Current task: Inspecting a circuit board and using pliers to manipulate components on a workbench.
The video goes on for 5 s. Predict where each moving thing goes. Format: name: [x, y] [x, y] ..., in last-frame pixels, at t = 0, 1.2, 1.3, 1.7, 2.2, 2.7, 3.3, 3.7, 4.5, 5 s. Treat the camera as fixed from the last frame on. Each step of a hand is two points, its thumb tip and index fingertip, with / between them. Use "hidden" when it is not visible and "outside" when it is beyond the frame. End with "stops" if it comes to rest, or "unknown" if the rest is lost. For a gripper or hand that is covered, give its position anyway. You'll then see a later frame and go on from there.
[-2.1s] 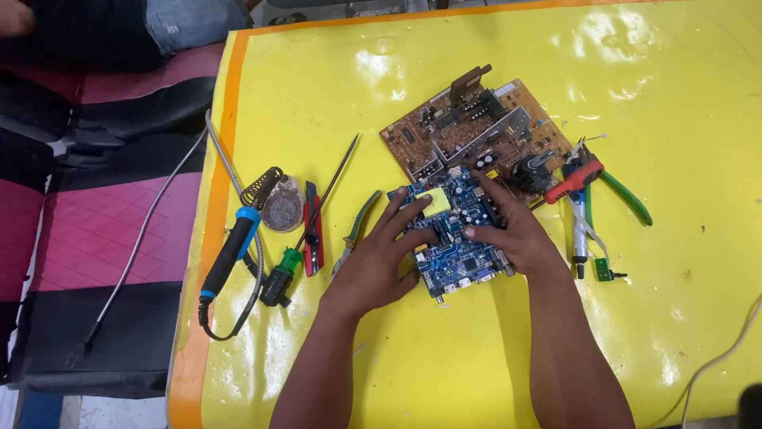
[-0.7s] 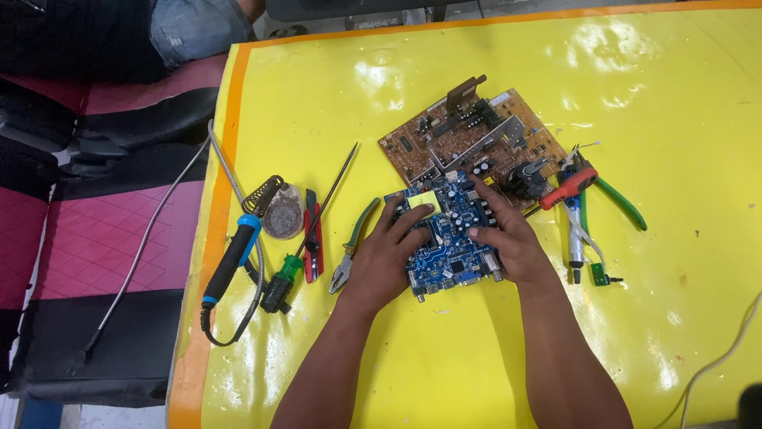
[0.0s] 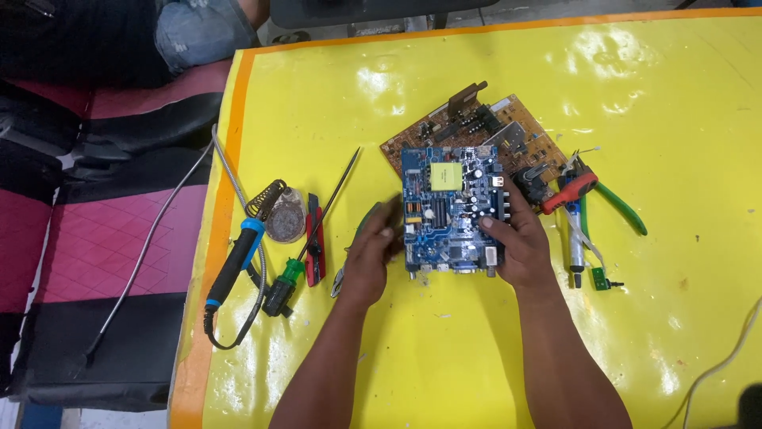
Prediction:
blue circuit board with yellow transformer: [452, 210] [442, 193] [440, 193] [437, 195] [436, 196] [440, 196] [444, 194] [442, 195] [431, 199] [431, 204]
left hand: [387, 231]/[391, 199] [423, 249]/[418, 209] [420, 247]/[417, 208] [411, 241]/[414, 213] [412, 242]/[415, 214] [410, 257]/[420, 213] [404, 260]/[422, 214] [410, 252]/[418, 216] [416, 248]/[413, 216] [416, 243]/[408, 216]
right hand: [484, 223]/[496, 173] [458, 231]/[482, 189] [460, 230]/[482, 190] [462, 229]/[482, 189] [452, 245]/[474, 190] [455, 243]/[479, 185] [461, 236]/[486, 183] [461, 237]/[485, 185] [453, 239]/[476, 188] [447, 247]/[474, 200]

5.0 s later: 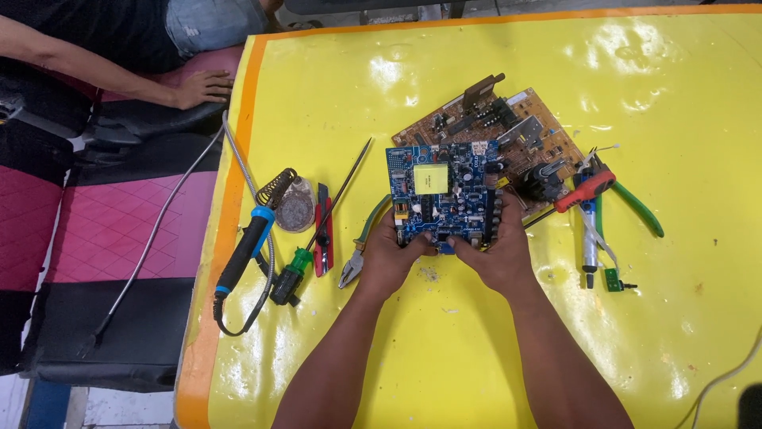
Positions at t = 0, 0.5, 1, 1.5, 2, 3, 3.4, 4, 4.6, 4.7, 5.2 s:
blue circuit board with yellow transformer: [443, 198] [444, 198] [451, 203] [448, 208] [447, 208] [438, 232] stops
left hand: [427, 237]/[419, 209] [427, 225]/[415, 201] [434, 230]/[427, 211] [434, 232]/[416, 183] [431, 230]/[415, 194] [440, 229]/[400, 197] [443, 232]/[407, 203] [445, 238]/[414, 211] [448, 237]/[417, 212] [449, 236]/[417, 210] [442, 231]/[406, 201]
right hand: [457, 242]/[487, 195] [452, 244]/[479, 200] [462, 230]/[486, 195] [457, 236]/[483, 198] [468, 213]/[474, 202] [458, 217]/[462, 228] [456, 222]/[459, 226] [448, 221]/[465, 242] [450, 220]/[463, 231] [454, 225]/[460, 224] [481, 206]/[475, 196]

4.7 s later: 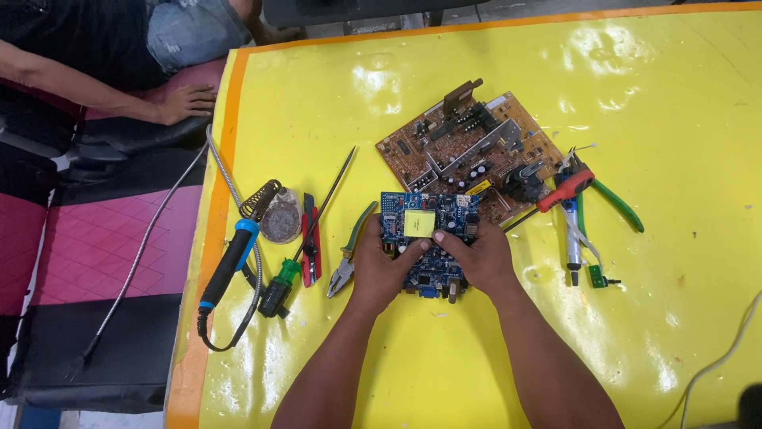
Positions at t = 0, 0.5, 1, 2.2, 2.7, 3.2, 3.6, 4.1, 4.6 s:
left hand: [433, 241]/[401, 217] [426, 236]/[391, 208] [430, 238]/[390, 209] [441, 253]/[417, 227] [440, 253]/[409, 221] [438, 252]/[407, 220] [435, 246]/[413, 225] stops
right hand: [439, 229]/[446, 228] [464, 210]/[459, 200] [464, 216]/[449, 212] [470, 209]/[471, 205] [465, 216]/[465, 204] [453, 221]/[455, 199] [452, 220]/[455, 206] stops

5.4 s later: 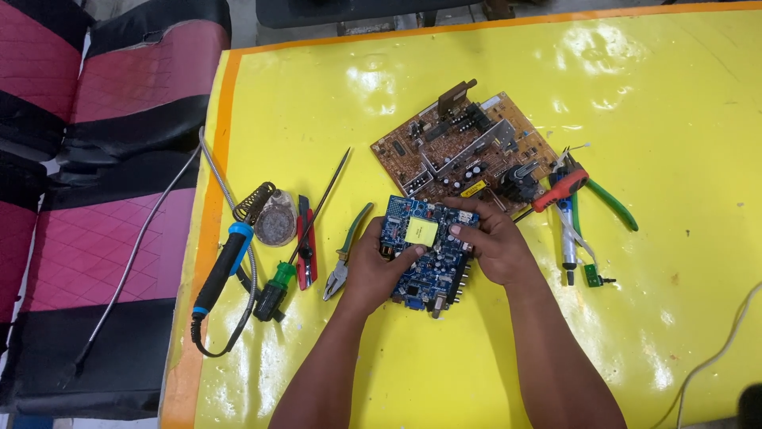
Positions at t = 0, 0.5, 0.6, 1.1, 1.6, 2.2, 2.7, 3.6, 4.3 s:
blue circuit board with yellow transformer: [426, 253] [427, 255] [427, 255] [427, 255] [427, 256] [429, 258] [425, 256] [429, 256] [423, 234]
left hand: [425, 247]/[403, 220] [424, 250]/[399, 221] [426, 250]/[397, 221] [425, 250]/[401, 223] [426, 249]/[403, 225] [429, 250]/[398, 222] [426, 248]/[395, 221] [430, 250]/[403, 224] [392, 223]/[381, 203]
right hand: [443, 229]/[440, 194] [450, 231]/[446, 205] [449, 232]/[446, 206] [445, 229]/[443, 202] [449, 223]/[441, 202] [447, 223]/[441, 204] [447, 228]/[437, 192] [447, 232]/[451, 210] [441, 230]/[448, 194]

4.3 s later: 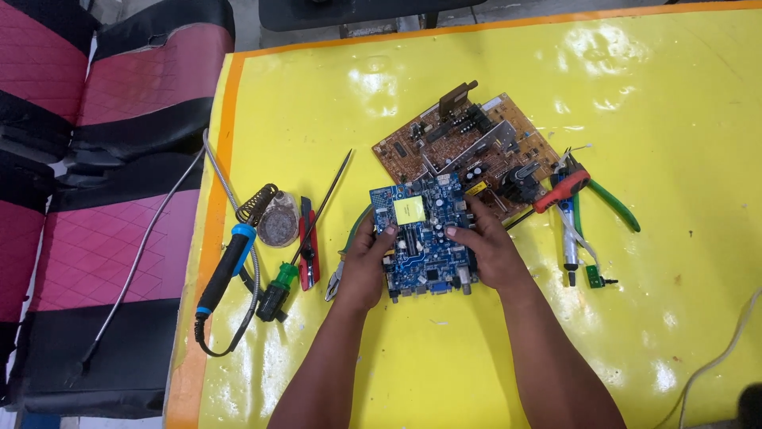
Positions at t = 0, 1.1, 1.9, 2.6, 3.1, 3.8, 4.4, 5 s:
left hand: [394, 223]/[383, 204] [392, 238]/[401, 226] [391, 232]/[396, 243] [391, 235]/[395, 246] [392, 236]/[389, 249] [382, 227]/[397, 238] [383, 226]/[399, 236] [387, 228]/[397, 215]
right hand: [442, 230]/[450, 194] [458, 232]/[450, 208] [456, 231]/[451, 211] [458, 230]/[452, 209] stops

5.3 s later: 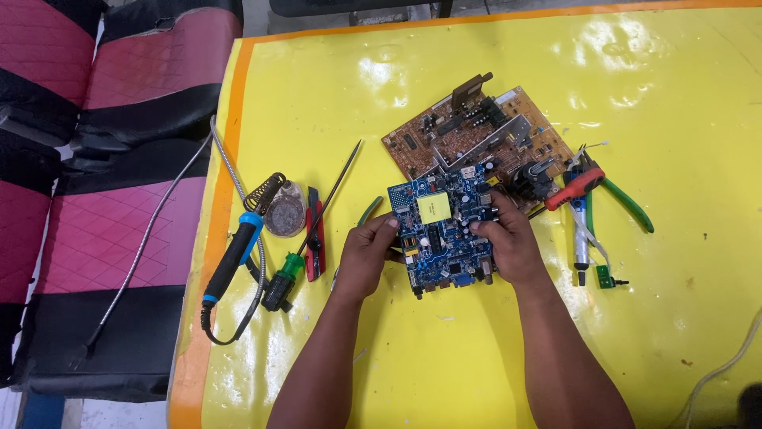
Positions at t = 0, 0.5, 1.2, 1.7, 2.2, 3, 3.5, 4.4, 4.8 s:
blue circuit board with yellow transformer: [444, 229] [440, 224] [436, 216] [434, 211] [432, 209] [432, 209] [434, 210] [447, 210] [444, 210]
left hand: [396, 222]/[406, 210] [401, 225]/[403, 204] [423, 238]/[385, 197] [418, 231]/[383, 192] [429, 242]/[385, 190] [426, 245]/[384, 183] [427, 246]/[383, 187] [415, 260]/[404, 191] [420, 251]/[401, 189]
right hand: [473, 224]/[465, 206] [471, 223]/[467, 199] [446, 238]/[479, 183] [455, 241]/[480, 176] [446, 243]/[472, 176] [455, 233]/[469, 179] [454, 230]/[470, 181] [457, 220]/[480, 184] [458, 220]/[475, 182]

